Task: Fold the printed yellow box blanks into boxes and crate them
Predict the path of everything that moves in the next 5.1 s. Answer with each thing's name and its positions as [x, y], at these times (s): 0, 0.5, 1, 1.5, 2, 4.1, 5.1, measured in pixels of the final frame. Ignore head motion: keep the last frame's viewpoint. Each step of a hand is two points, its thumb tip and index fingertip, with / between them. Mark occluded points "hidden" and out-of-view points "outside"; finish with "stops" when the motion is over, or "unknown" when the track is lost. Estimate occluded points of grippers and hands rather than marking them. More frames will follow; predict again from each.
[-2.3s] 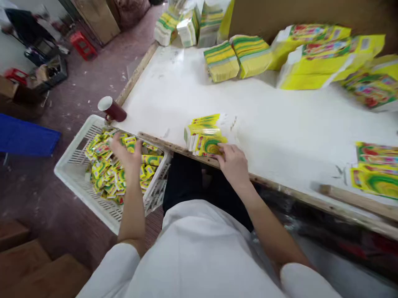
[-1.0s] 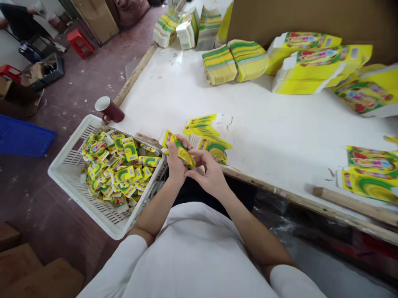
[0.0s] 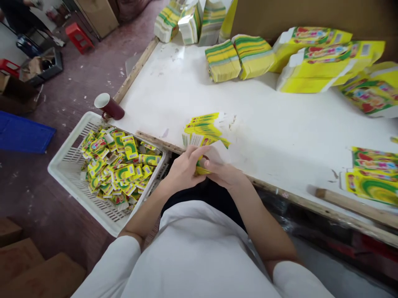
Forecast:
yellow printed box blank: [201, 164] [199, 150] [194, 151] [158, 144] hidden hidden hidden
yellow printed box blank: [214, 150] [214, 150] [214, 150] [214, 150] [210, 144] [185, 151] [200, 161]
left hand: [204, 172]/[210, 149] [202, 158]/[179, 134] [187, 148]/[175, 139] [147, 141]/[134, 136] [193, 149]/[188, 133] unknown
right hand: [204, 160]/[190, 147] [210, 155]/[201, 144] [205, 159]/[200, 154] [203, 158]/[210, 141] [220, 155]/[220, 147] [189, 165]/[190, 154] [201, 161]/[197, 139]

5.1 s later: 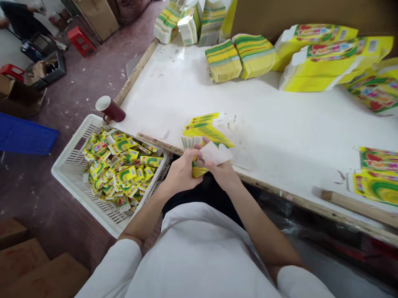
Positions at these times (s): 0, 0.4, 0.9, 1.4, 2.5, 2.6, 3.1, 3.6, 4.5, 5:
yellow printed box blank: [200, 164] [196, 158] [198, 155] [191, 160] hidden hidden hidden hidden hidden hidden
small stack of yellow box blanks: [204, 132] [204, 132] [204, 132] [204, 132] [211, 137] [210, 134] [207, 140] [204, 135] [214, 135] [200, 134]
yellow printed box blank: hidden hidden hidden hidden hidden hidden hidden hidden [215, 132] [189, 138]
left hand: [201, 172]/[200, 154] [197, 167]/[190, 150] [198, 164]/[185, 143] [185, 154]/[174, 142] [212, 149]/[213, 112] [209, 141]/[211, 111] [210, 136]/[216, 123] [209, 136]/[213, 127] [203, 149]/[210, 124] [178, 132]/[184, 117]
right hand: [202, 164]/[198, 140] [203, 165]/[197, 156] [203, 163]/[200, 155] [201, 171]/[197, 162] [220, 156]/[224, 149] [219, 151]/[222, 144] [217, 153]/[217, 137] [217, 145]/[212, 133] [222, 140]/[219, 132] [200, 153]/[211, 136]

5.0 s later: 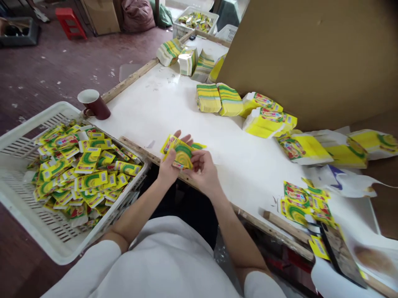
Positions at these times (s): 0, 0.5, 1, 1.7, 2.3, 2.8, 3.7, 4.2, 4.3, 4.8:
yellow printed box blank: [178, 151] [176, 158] [179, 163] [180, 173] [182, 182] [179, 173] [179, 169] stops
left hand: [172, 145]/[177, 132] [161, 155]/[171, 151] [170, 158]/[179, 161] [173, 184]/[169, 146] [179, 190]/[188, 169] [181, 183]/[177, 166] [172, 169]/[163, 156] [172, 167]/[165, 158] [173, 168]/[166, 159] [175, 169]/[168, 161]
right hand: [185, 167]/[196, 154] [181, 169]/[181, 162] [184, 169]/[185, 169] [197, 174]/[187, 173] [186, 174]/[180, 159] [184, 180]/[177, 173] [187, 180]/[183, 173] [185, 182]/[180, 174] [185, 181]/[181, 173] [183, 178]/[186, 167]

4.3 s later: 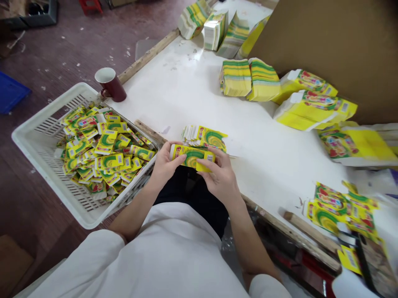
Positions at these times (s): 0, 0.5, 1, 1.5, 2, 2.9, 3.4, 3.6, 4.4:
yellow printed box blank: [193, 157] [193, 158] [111, 137] hidden hidden hidden hidden hidden hidden
yellow printed box blank: [212, 138] [212, 138] [211, 139] [183, 155] [196, 158] [202, 168] [195, 158] stops
left hand: [189, 156]/[181, 146] [191, 157]/[184, 148] [122, 137]/[105, 126] [179, 147]/[192, 147] [186, 150]/[189, 148] [200, 179]/[206, 160] [189, 155]/[179, 143] [187, 154]/[177, 142] [189, 155]/[182, 145]
right hand: [201, 170]/[197, 162] [198, 168]/[203, 156] [218, 149]/[223, 138] [187, 175]/[195, 159] [205, 163]/[205, 163] [199, 174]/[206, 146] [202, 170]/[201, 155] [202, 175]/[199, 163] [198, 166]/[213, 151]

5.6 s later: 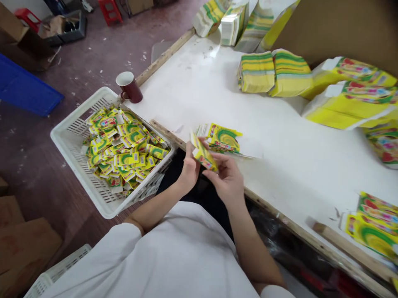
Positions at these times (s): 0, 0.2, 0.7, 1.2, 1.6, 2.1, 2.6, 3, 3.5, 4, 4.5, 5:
yellow printed box blank: [203, 153] [210, 160] [210, 159] [214, 171] [211, 154] [211, 160] [117, 124] [135, 126] stops
yellow printed box blank: [225, 137] [225, 137] [225, 137] [225, 137] [225, 137] [225, 137] [225, 138] [201, 152] [212, 155] [213, 158] [213, 165] [205, 154]
left hand: [192, 156]/[208, 147] [202, 152]/[205, 151] [212, 176]/[215, 149] [212, 184]/[217, 165] [207, 157]/[193, 144] [204, 151]/[197, 146] [129, 124]/[107, 116] [206, 157]/[207, 138] [205, 150]/[205, 147] [210, 173]/[211, 145] [210, 178]/[215, 157] [198, 150]/[192, 143]
right hand: [202, 171]/[210, 157] [216, 165]/[220, 165] [218, 170]/[240, 143] [212, 174]/[213, 146] [214, 166]/[235, 142] [214, 172]/[218, 159] [234, 149]/[243, 134] [208, 170]/[221, 148] [216, 163]/[213, 158] [220, 169]/[246, 142] [211, 174]/[219, 143] [213, 168]/[210, 150]

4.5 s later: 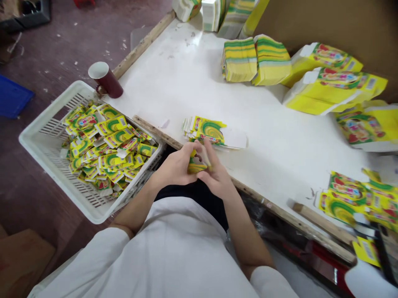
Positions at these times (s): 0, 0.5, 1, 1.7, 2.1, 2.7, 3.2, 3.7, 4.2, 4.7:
yellow printed box blank: [198, 161] [189, 151] [189, 153] [194, 153] [115, 113] [112, 128] stops
yellow printed box blank: [210, 129] [210, 129] [210, 129] [210, 129] [210, 129] [174, 151] [174, 148] [189, 151] [192, 155] [200, 163]
left hand: [197, 174]/[201, 152] [184, 147]/[177, 140] [184, 146]/[176, 140] [188, 148]/[180, 141] [110, 121]/[91, 117] [171, 142]/[187, 145] [151, 149]/[187, 136] [186, 141]/[185, 140] [195, 176]/[194, 136] [199, 173]/[208, 146]
right hand: [197, 170]/[203, 138] [199, 163]/[195, 146] [201, 167]/[194, 157] [197, 163]/[208, 140] [215, 142]/[228, 125] [184, 174]/[193, 152] [182, 169]/[182, 154] [200, 155]/[194, 149] [204, 164]/[195, 157] [202, 159]/[196, 141]

